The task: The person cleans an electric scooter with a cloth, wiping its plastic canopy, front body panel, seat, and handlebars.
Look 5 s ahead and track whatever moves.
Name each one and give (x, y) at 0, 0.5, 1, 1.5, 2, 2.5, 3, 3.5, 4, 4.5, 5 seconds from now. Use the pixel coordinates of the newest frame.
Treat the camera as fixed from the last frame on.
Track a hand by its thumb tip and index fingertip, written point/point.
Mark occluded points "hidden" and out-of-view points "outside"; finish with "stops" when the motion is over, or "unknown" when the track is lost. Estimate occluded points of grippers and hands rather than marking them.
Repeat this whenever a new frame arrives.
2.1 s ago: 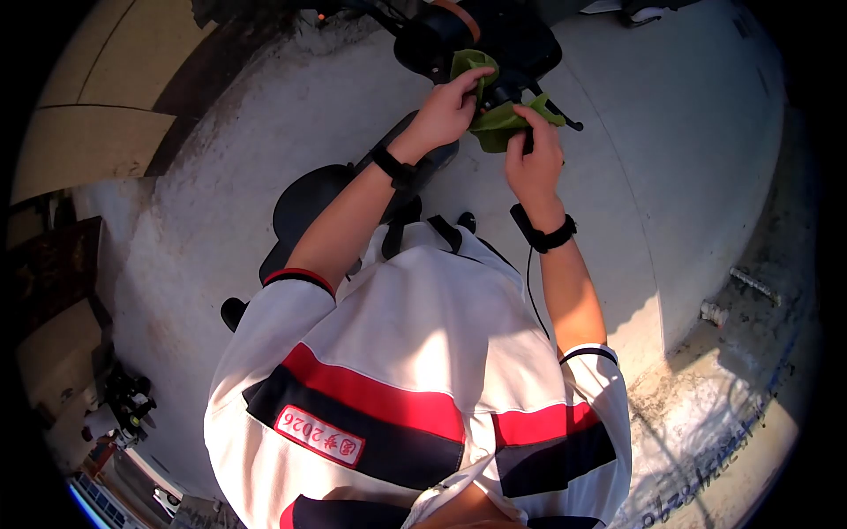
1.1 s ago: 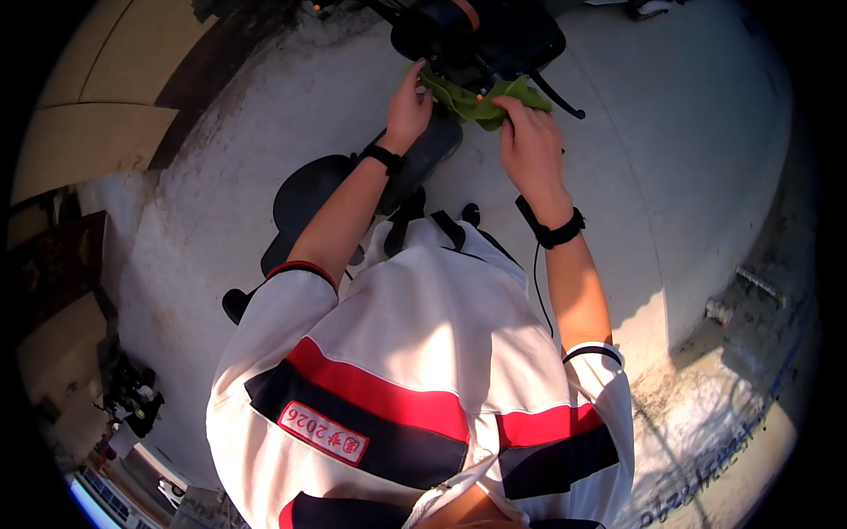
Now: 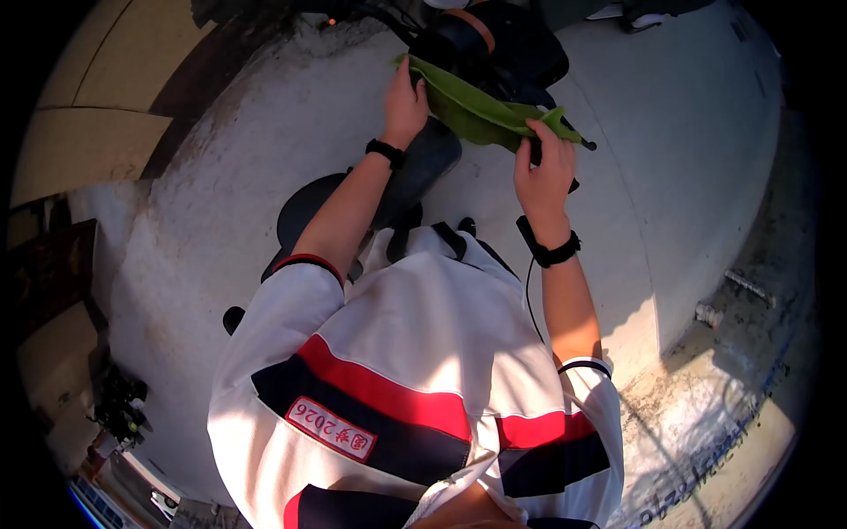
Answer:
green cleaning cloth: (482, 112) (495, 114) (496, 122) (500, 110) (504, 114) (501, 107) (485, 98) (489, 99) (501, 108) (499, 118) (478, 142)
left hand: (422, 81)/(407, 60) (473, 81)/(454, 45) (462, 110)/(456, 72) (466, 65)/(454, 28) (469, 91)/(492, 69) (476, 54)/(478, 18) (444, 67)/(415, 42) (464, 51)/(458, 19) (480, 74)/(506, 64) (459, 100)/(478, 84) (410, 132)/(409, 121)
right hand: (527, 141)/(529, 122) (530, 136)/(537, 118) (535, 140)/(539, 124) (534, 138)/(535, 123) (534, 138)/(534, 123) (524, 139)/(528, 114) (526, 141)/(534, 103) (527, 142)/(531, 108) (533, 140)/(536, 113) (533, 143)/(532, 120) (525, 159)/(521, 146)

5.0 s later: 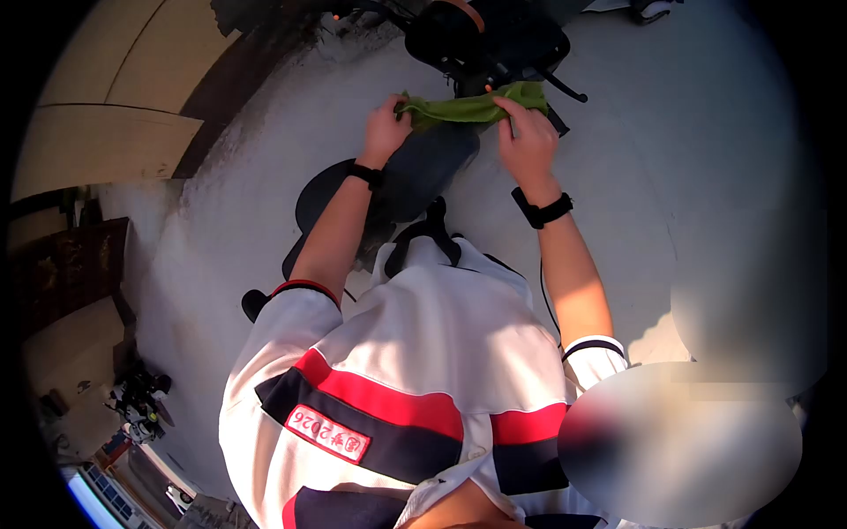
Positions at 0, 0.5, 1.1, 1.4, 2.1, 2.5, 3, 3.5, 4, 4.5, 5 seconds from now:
green cleaning cloth: (466, 108) (420, 171) (420, 200) (416, 197) (434, 205) (427, 194) (434, 195) (429, 192) (425, 193) (422, 192) (409, 211)
left hand: (407, 109)/(406, 100) (357, 194)/(349, 190) (353, 225)/(346, 220) (354, 230)/(347, 227) (382, 236)/(378, 233) (379, 215)/(364, 210) (421, 220)/(380, 207) (416, 217)/(375, 207) (408, 216)/(383, 217) (409, 220)/(383, 219) (417, 234)/(407, 236)
right hand: (506, 115)/(497, 100) (488, 145)/(491, 135) (478, 164)/(483, 156) (477, 166)/(484, 155) (483, 166)/(485, 160) (462, 138)/(465, 130) (445, 151)/(450, 138) (437, 141)/(438, 136) (430, 158)/(435, 133) (410, 165)/(409, 139) (389, 217)/(372, 207)

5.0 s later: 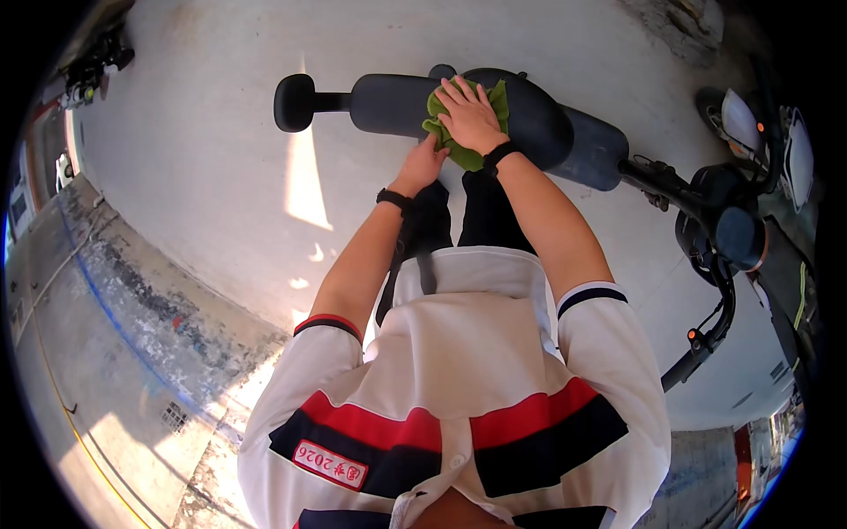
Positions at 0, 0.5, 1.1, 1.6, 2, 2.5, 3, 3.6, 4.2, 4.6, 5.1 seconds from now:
green cleaning cloth: (463, 128) (487, 126) (514, 147) (464, 142) (422, 137) (381, 135) (348, 115) (334, 98) (318, 117) (311, 106) (306, 62)
left hand: (447, 151)/(438, 141) (461, 144)/(453, 107) (481, 163)/(492, 148) (422, 163)/(419, 147) (379, 151)/(375, 139) (325, 137)/(320, 128) (279, 94)/(280, 85) (300, 68)/(309, 63) (293, 101)/(303, 98) (286, 84)/(296, 72) (277, 37)/(284, 35)
right hand: (442, 115)/(439, 90) (500, 108)/(521, 83) (554, 155)/(564, 144) (467, 143)/(480, 121) (463, 135)/(467, 124) (451, 146)/(461, 137) (421, 144)/(432, 139) (365, 138)/(375, 139) (344, 148)/(348, 144) (339, 136)/(346, 129) (321, 105)/(328, 97)

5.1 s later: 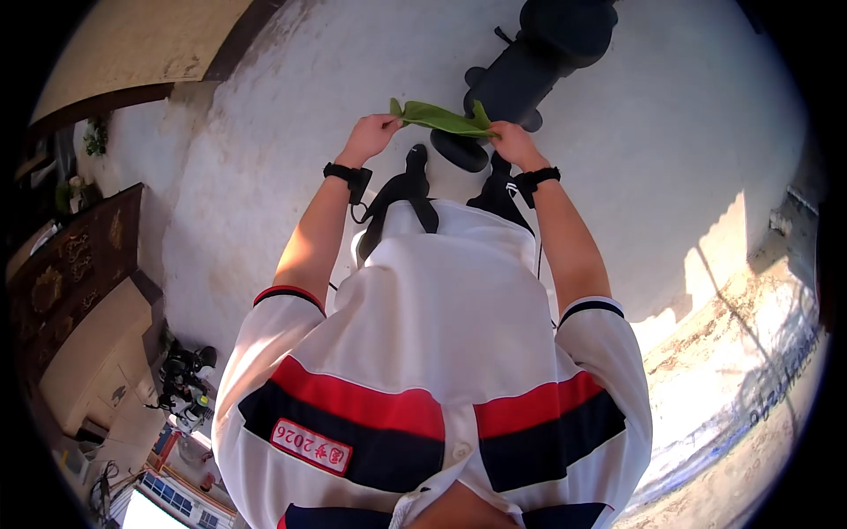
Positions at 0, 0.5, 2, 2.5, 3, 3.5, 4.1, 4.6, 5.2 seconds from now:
green cleaning cloth: (443, 119) (442, 137) (466, 155) (453, 142) (449, 138) (471, 159) (478, 159) (471, 159) (431, 135)
left hand: (399, 120)/(397, 120) (396, 129)/(392, 131) (450, 133)/(440, 129) (425, 127)/(417, 123) (427, 123)/(421, 118) (454, 135)/(448, 131) (455, 131)/(456, 128) (439, 123)/(442, 123) (376, 88)/(378, 88)
right hand: (492, 136)/(485, 131) (475, 166)/(481, 163) (468, 182)/(484, 151) (449, 166)/(471, 144) (444, 153)/(462, 141) (476, 172)/(490, 161) (492, 197)/(505, 180) (490, 204)/(503, 187) (448, 163)/(448, 151)

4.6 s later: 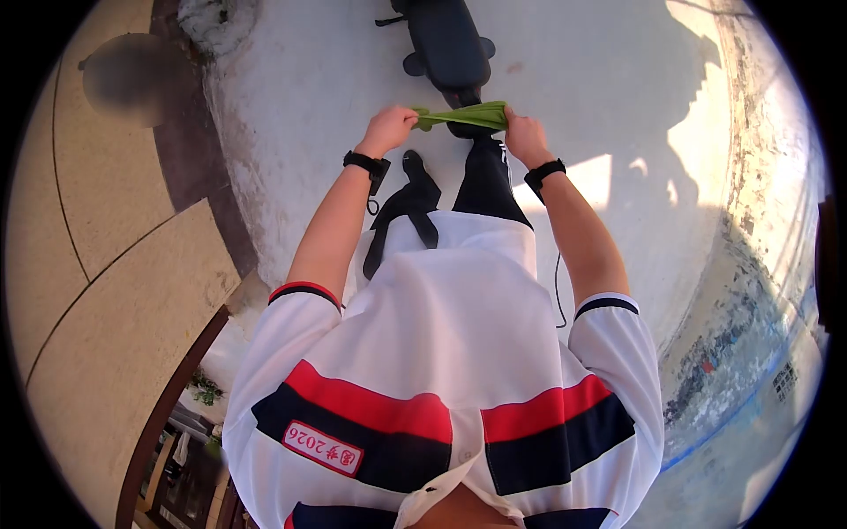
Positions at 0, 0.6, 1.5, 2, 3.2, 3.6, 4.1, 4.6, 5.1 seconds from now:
green cleaning cloth: (463, 116) (421, 134) (439, 105) (312, 65) outside hidden hidden hidden hidden
left hand: (415, 121)/(417, 119) (349, 150)/(350, 149) (377, 92)/(381, 90) (262, 61)/(267, 62) unknown
right hand: (513, 129)/(506, 109) (454, 137)/(444, 130) (484, 126)/(482, 112) (371, 60)/(372, 55) outside unknown

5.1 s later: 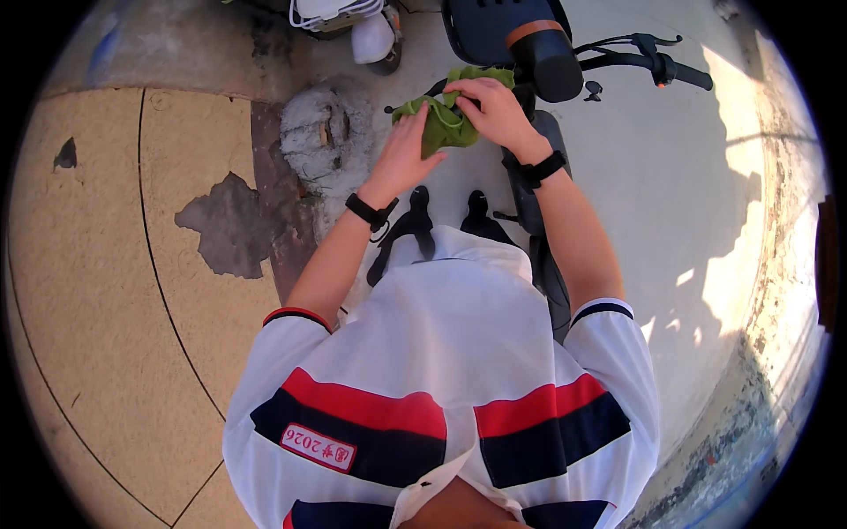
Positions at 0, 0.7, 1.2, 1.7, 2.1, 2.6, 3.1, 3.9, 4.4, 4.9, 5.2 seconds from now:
green cleaning cloth: (449, 116) (445, 110) (455, 109) (448, 122) (442, 125) (446, 127) (441, 114) (451, 116) (467, 110) (475, 106) (476, 108)
left hand: (444, 154)/(423, 103) (439, 149)/(431, 97) (443, 142)/(447, 78) (427, 146)/(446, 111) (414, 155)/(439, 135) (421, 150)/(441, 128) (422, 150)/(441, 127) (423, 151)/(432, 113) (438, 146)/(446, 103) (457, 138)/(467, 91) (454, 134)/(470, 93)
right hand: (460, 99)/(451, 89) (462, 92)/(447, 80) (490, 122)/(480, 103) (492, 105)/(489, 92) (455, 97)/(449, 89) (466, 106)/(458, 96) (444, 88)/(441, 74) (479, 89)/(470, 74) (510, 102)/(514, 80) (517, 86)/(519, 74) (512, 87)/(512, 74)

